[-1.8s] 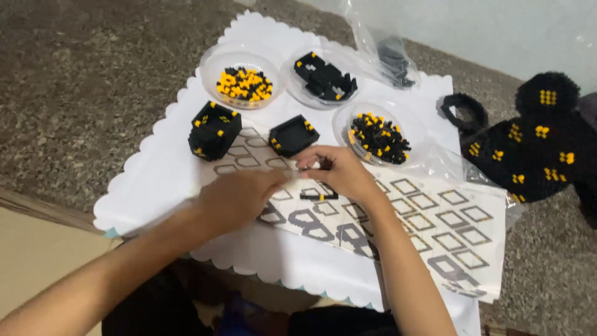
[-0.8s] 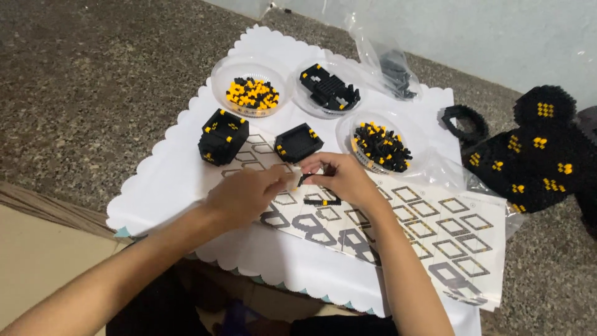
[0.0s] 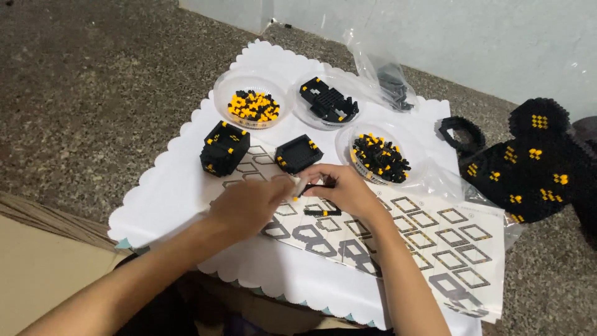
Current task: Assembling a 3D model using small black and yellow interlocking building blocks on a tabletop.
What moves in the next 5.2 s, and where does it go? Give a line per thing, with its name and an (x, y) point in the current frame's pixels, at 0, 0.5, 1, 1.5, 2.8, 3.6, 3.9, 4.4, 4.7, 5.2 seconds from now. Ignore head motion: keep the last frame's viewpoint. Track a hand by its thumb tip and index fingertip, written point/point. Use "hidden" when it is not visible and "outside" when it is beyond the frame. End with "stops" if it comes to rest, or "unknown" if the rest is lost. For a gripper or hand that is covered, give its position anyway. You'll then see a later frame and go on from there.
black and yellow U-shaped block frame: (318, 198) (316, 197) (328, 150) (329, 129) (336, 138) (335, 132) (335, 132) (337, 135) (337, 135) (334, 131)
left hand: (286, 191)/(288, 197) (260, 187)/(259, 181) (314, 152)/(315, 141) (315, 147)/(314, 140) (314, 153)/(317, 144) (313, 148)/(317, 139) (312, 148)/(318, 141) (314, 150)/(318, 143) (313, 151)/(318, 143) (320, 159)/(324, 147)
right hand: (304, 193)/(298, 177) (310, 220)/(307, 178) (324, 171)/(350, 113) (328, 161)/(328, 146) (354, 151)/(355, 139) (333, 170)/(331, 148) (338, 167)/(332, 147) (333, 177)/(330, 149) (330, 175)/(329, 150) (329, 167)/(332, 143)

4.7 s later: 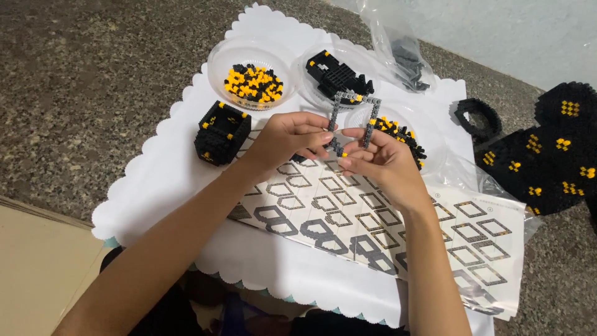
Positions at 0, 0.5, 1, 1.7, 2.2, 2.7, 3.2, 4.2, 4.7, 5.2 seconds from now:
black and yellow U-shaped block frame: (354, 119) (351, 115) (347, 111) (340, 105) (339, 105) (340, 105) (340, 105) (341, 100) stops
left hand: (327, 138)/(331, 128) (336, 148)/(338, 133) (332, 143)/(333, 132) (326, 135)/(327, 124) (327, 134)/(327, 125) (328, 136)/(328, 126) (326, 136)/(327, 126) (328, 132)/(329, 123) stops
right hand: (344, 165)/(343, 136) (344, 157)/(347, 129) (350, 156)/(356, 125) (379, 150)/(384, 137) (384, 156)/(386, 141) (387, 148)/(386, 136) (405, 143)/(404, 125) (388, 140)/(380, 129) (386, 144)/(386, 129) (386, 131)/(382, 123)

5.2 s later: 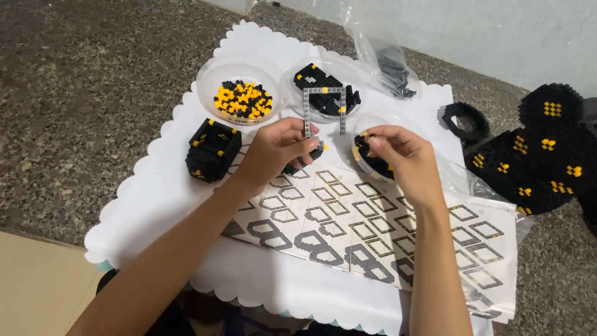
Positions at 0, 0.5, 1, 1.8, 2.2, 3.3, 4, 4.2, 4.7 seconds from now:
black and yellow U-shaped block frame: (324, 112) (305, 104) (315, 168) (314, 173) (301, 157) (323, 114) (316, 108) (320, 109) (325, 114)
left hand: (315, 143)/(314, 135) (313, 136)/(315, 130) (328, 163)/(326, 143) (324, 158)/(324, 145) (313, 142)/(310, 125) (318, 136)/(322, 143) (315, 138)/(315, 138) (315, 138)/(316, 139) (318, 139)/(320, 142)
right hand: (372, 141)/(368, 133) (332, 152)/(327, 148) (332, 151)/(326, 150) (333, 155)/(326, 143) (343, 151)/(337, 134) (383, 136)/(382, 135) (354, 141)/(352, 135) (349, 145)/(344, 139) (342, 151)/(340, 143)

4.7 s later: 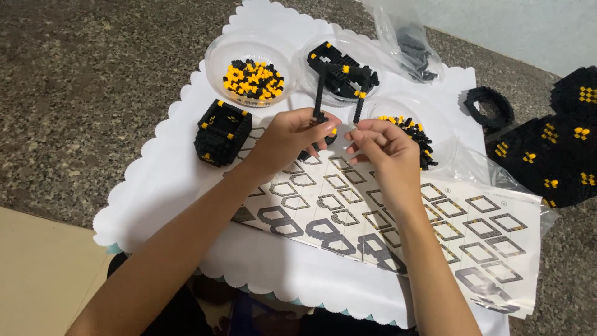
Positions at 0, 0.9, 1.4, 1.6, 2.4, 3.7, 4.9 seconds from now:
black and yellow U-shaped block frame: (341, 95) (341, 94) (342, 95) (342, 96) (342, 96) (322, 191) (325, 191)
left hand: (333, 123)/(334, 126) (333, 131)/(336, 118) (331, 131)/(335, 117) (332, 132)/(336, 118) (332, 130)/(335, 119) (312, 174)/(306, 167) (286, 188)/(289, 189)
right hand: (358, 135)/(356, 128) (344, 143)/(345, 129) (346, 140)/(346, 127) (345, 142)/(344, 129) (346, 142)/(345, 129) (305, 181)/(303, 164) (305, 188)/(302, 172)

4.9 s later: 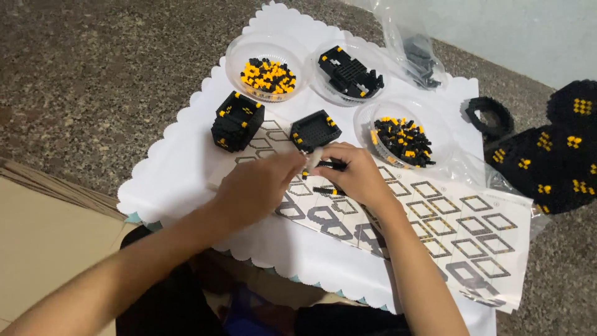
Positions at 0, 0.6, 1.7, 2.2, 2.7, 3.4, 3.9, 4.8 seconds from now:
black and yellow U-shaped block frame: (328, 177) (328, 178) (329, 178) (329, 176) (330, 175) (338, 172) (330, 168) (359, 93)
small white mallet: (313, 159) (319, 143) (314, 160) (316, 163) (329, 144) (349, 152) hidden hidden
left hand: (294, 169)/(296, 172) (301, 152)/(305, 154) (298, 163)/(298, 169) (302, 164)/(303, 164) (315, 150)/(314, 149) (338, 155)/(331, 156) (304, 136)/(301, 135) (344, 104)/(342, 102)
right hand: (311, 174)/(309, 159) (315, 175)/(310, 160) (319, 195)/(311, 156) (321, 197)/(314, 150) (332, 203)/(336, 145) (337, 193)/(350, 125) (334, 194)/(333, 136) (314, 183)/(298, 173)

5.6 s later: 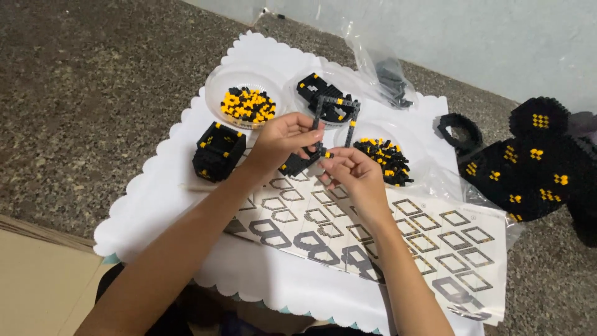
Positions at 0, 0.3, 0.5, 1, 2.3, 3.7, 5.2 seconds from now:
black and yellow U-shaped block frame: (335, 124) (336, 124) (338, 123) (339, 120) (320, 109) stops
left hand: (322, 132)/(319, 131) (324, 136)/(320, 133) (329, 156)/(331, 132) (327, 161)/(332, 136) (323, 137)/(324, 124) stops
right hand: (327, 164)/(325, 156) (326, 162)/(326, 156) (330, 159)/(327, 155) (331, 157)/(328, 150) (372, 164)/(398, 149) (382, 152)/(380, 140) (371, 163)/(369, 143)

